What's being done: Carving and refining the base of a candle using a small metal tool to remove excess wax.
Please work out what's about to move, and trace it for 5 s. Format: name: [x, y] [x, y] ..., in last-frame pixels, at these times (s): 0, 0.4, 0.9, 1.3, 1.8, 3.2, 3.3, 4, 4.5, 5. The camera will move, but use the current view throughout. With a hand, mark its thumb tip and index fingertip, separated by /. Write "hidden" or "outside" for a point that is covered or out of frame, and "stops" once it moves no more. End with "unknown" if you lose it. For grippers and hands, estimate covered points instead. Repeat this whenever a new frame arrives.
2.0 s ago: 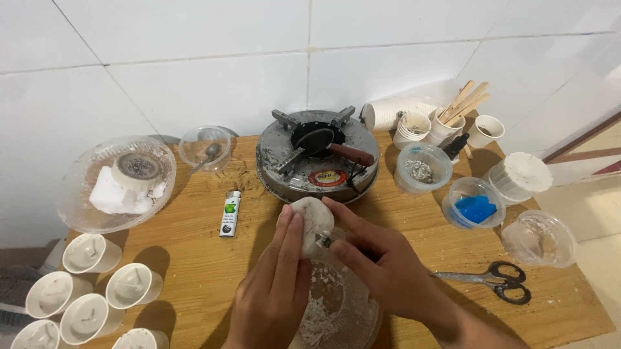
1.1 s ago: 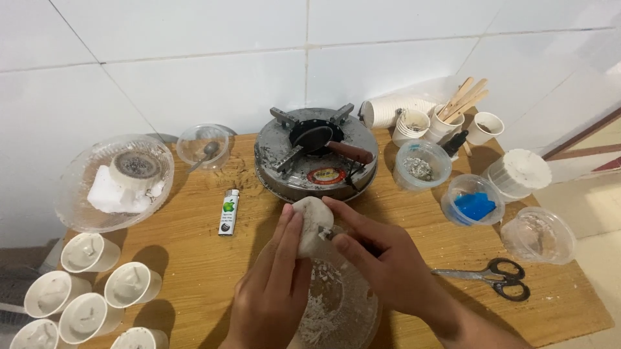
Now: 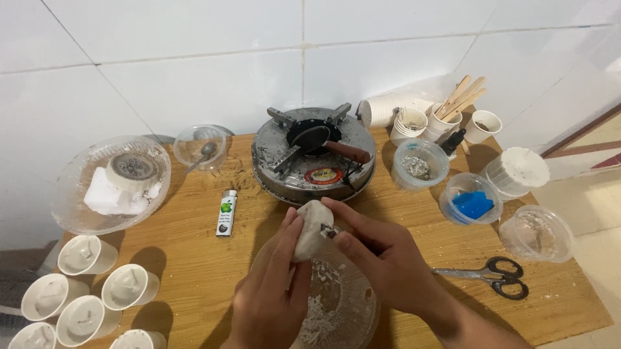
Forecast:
round white wax candle piece: [311, 229] [311, 230] [307, 242] [305, 240] [307, 242] [308, 240] [308, 240] [307, 247] [310, 237] [310, 236]
small metal carving tool with black handle: [332, 233] [317, 250] [313, 256] [313, 259] [327, 245] [321, 249] [324, 247] [324, 255] [314, 260] [322, 253]
left hand: [304, 253]/[299, 221] [306, 256]/[299, 218] [316, 261]/[308, 218] [316, 260]/[297, 217] [314, 261]/[302, 218] [310, 261]/[293, 218] [308, 261]/[293, 218] [317, 268]/[308, 231] [311, 259]/[291, 218] [303, 255]/[290, 216]
right hand: [337, 239]/[326, 201] [326, 253]/[325, 193] [322, 259]/[316, 205] [322, 261]/[318, 201] [331, 248]/[319, 208] [330, 251]/[319, 206] [331, 249]/[319, 207] [328, 256]/[317, 208] [321, 264]/[317, 204] [328, 255]/[319, 206]

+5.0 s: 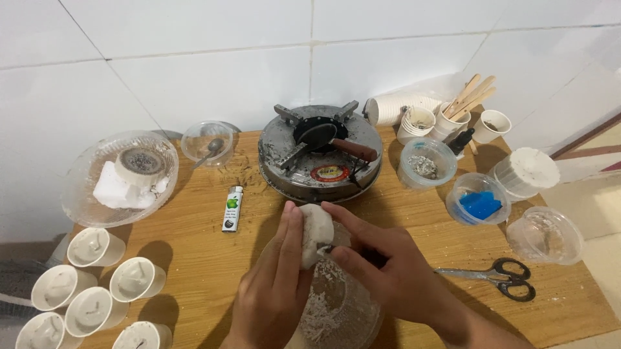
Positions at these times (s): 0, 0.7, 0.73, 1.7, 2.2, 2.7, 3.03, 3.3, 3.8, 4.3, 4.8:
small metal carving tool with black handle: [328, 250] [321, 253] [321, 253] [327, 245] [326, 251] [329, 247] [328, 258] [330, 264] [332, 258] [332, 255] [333, 252]
left hand: [309, 251]/[297, 212] [294, 246]/[293, 211] [293, 246]/[293, 210] [298, 248]/[296, 213] [299, 245]/[295, 212] [299, 247]/[296, 213] [299, 248]/[298, 215] [309, 249]/[306, 218] [309, 248]/[306, 217] [310, 250]/[308, 217] [304, 253]/[310, 217]

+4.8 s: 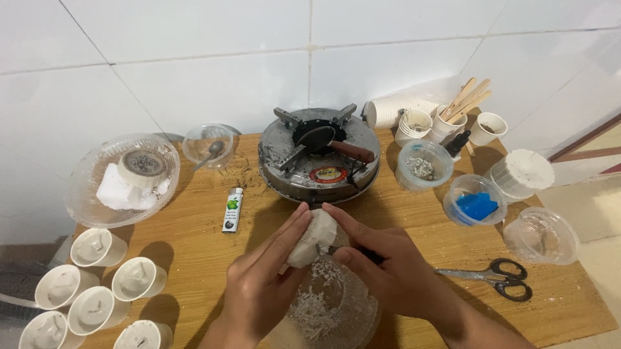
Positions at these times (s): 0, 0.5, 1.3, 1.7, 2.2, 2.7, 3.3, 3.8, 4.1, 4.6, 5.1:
small metal carving tool with black handle: [331, 250] [328, 244] [330, 244] [331, 242] [331, 241] [332, 240] [331, 244] [322, 254] [322, 258] [328, 252] [319, 263]
right hand: [338, 253]/[327, 204] [337, 247]/[326, 202] [339, 246]/[327, 205] [339, 246]/[327, 206] [339, 244]/[328, 205] [339, 243]/[328, 207] [339, 247]/[327, 205] [330, 256]/[323, 199] [328, 258]/[322, 197] [335, 253]/[324, 201] [325, 264]/[319, 197]

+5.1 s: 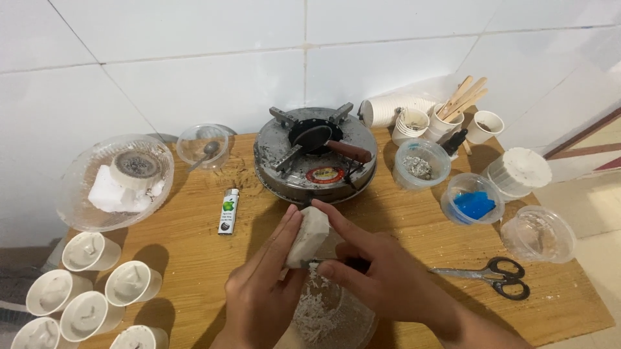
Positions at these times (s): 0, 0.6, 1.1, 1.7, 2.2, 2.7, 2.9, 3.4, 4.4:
small metal carving tool with black handle: [315, 265] [320, 254] [324, 248] [319, 261] [312, 269] [319, 257] [326, 249] [318, 259] [325, 250]
left hand: [293, 257]/[297, 216] [308, 253]/[297, 217] [307, 256]/[299, 219] [299, 257]/[297, 216] [285, 258]/[297, 219] [297, 251]/[296, 218] [302, 251]/[298, 219] [295, 252]/[295, 218] [305, 251]/[298, 220]
right hand: [322, 266]/[315, 198] [327, 255]/[319, 200] [329, 251]/[318, 202] [325, 261]/[318, 199] [319, 270]/[315, 199] [327, 257]/[317, 202] [330, 253]/[318, 203] [324, 260]/[314, 200] [330, 252]/[317, 203]

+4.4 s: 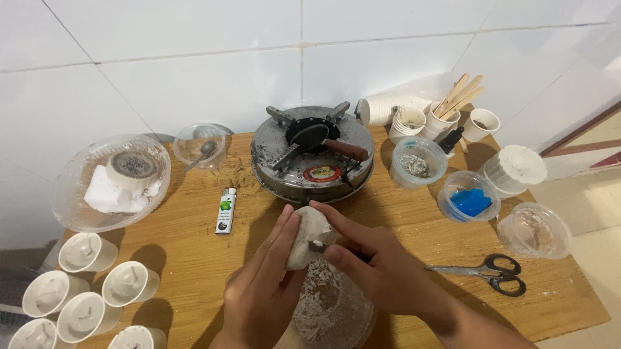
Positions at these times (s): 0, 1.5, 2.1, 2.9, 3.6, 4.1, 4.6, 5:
round white wax candle piece: [310, 236] [307, 233] [306, 234] [305, 233] [306, 235] [298, 230] [307, 224] [310, 241]
small metal carving tool with black handle: [322, 248] [316, 256] [320, 252] [315, 255] [313, 261] [319, 243] [323, 237] [317, 245]
left hand: [303, 249]/[295, 218] [297, 247]/[290, 216] [294, 247]/[292, 217] [290, 249]/[291, 215] [291, 251]/[293, 217] [306, 245]/[307, 220] [309, 243]/[313, 217] [318, 250]/[315, 233]
right hand: [327, 250]/[314, 201] [322, 256]/[314, 198] [325, 252]/[314, 200] [322, 256]/[313, 197] [321, 261]/[311, 198] [327, 245]/[313, 196] [330, 240]/[321, 189] [327, 250]/[315, 201]

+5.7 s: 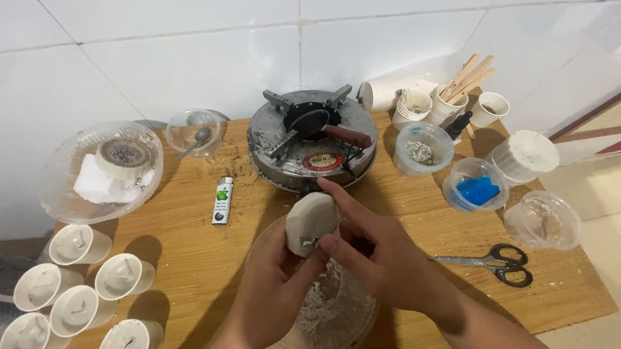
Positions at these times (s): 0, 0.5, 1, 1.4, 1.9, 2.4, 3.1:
small metal carving tool with black handle: [314, 241] [311, 247] [312, 249] [315, 245] [317, 238] [319, 234] [318, 228]
left hand: [326, 246]/[326, 228] [319, 249]/[321, 215] [321, 254]/[321, 224] [323, 256]/[324, 235] [323, 256]/[325, 253] [324, 255]/[326, 249] [318, 252]/[322, 256]
right hand: [325, 242]/[320, 179] [321, 250]/[318, 183] [321, 250]/[314, 187] [325, 246]/[316, 196] [326, 239]/[318, 199] [328, 235]/[320, 197] [327, 230]/[322, 193]

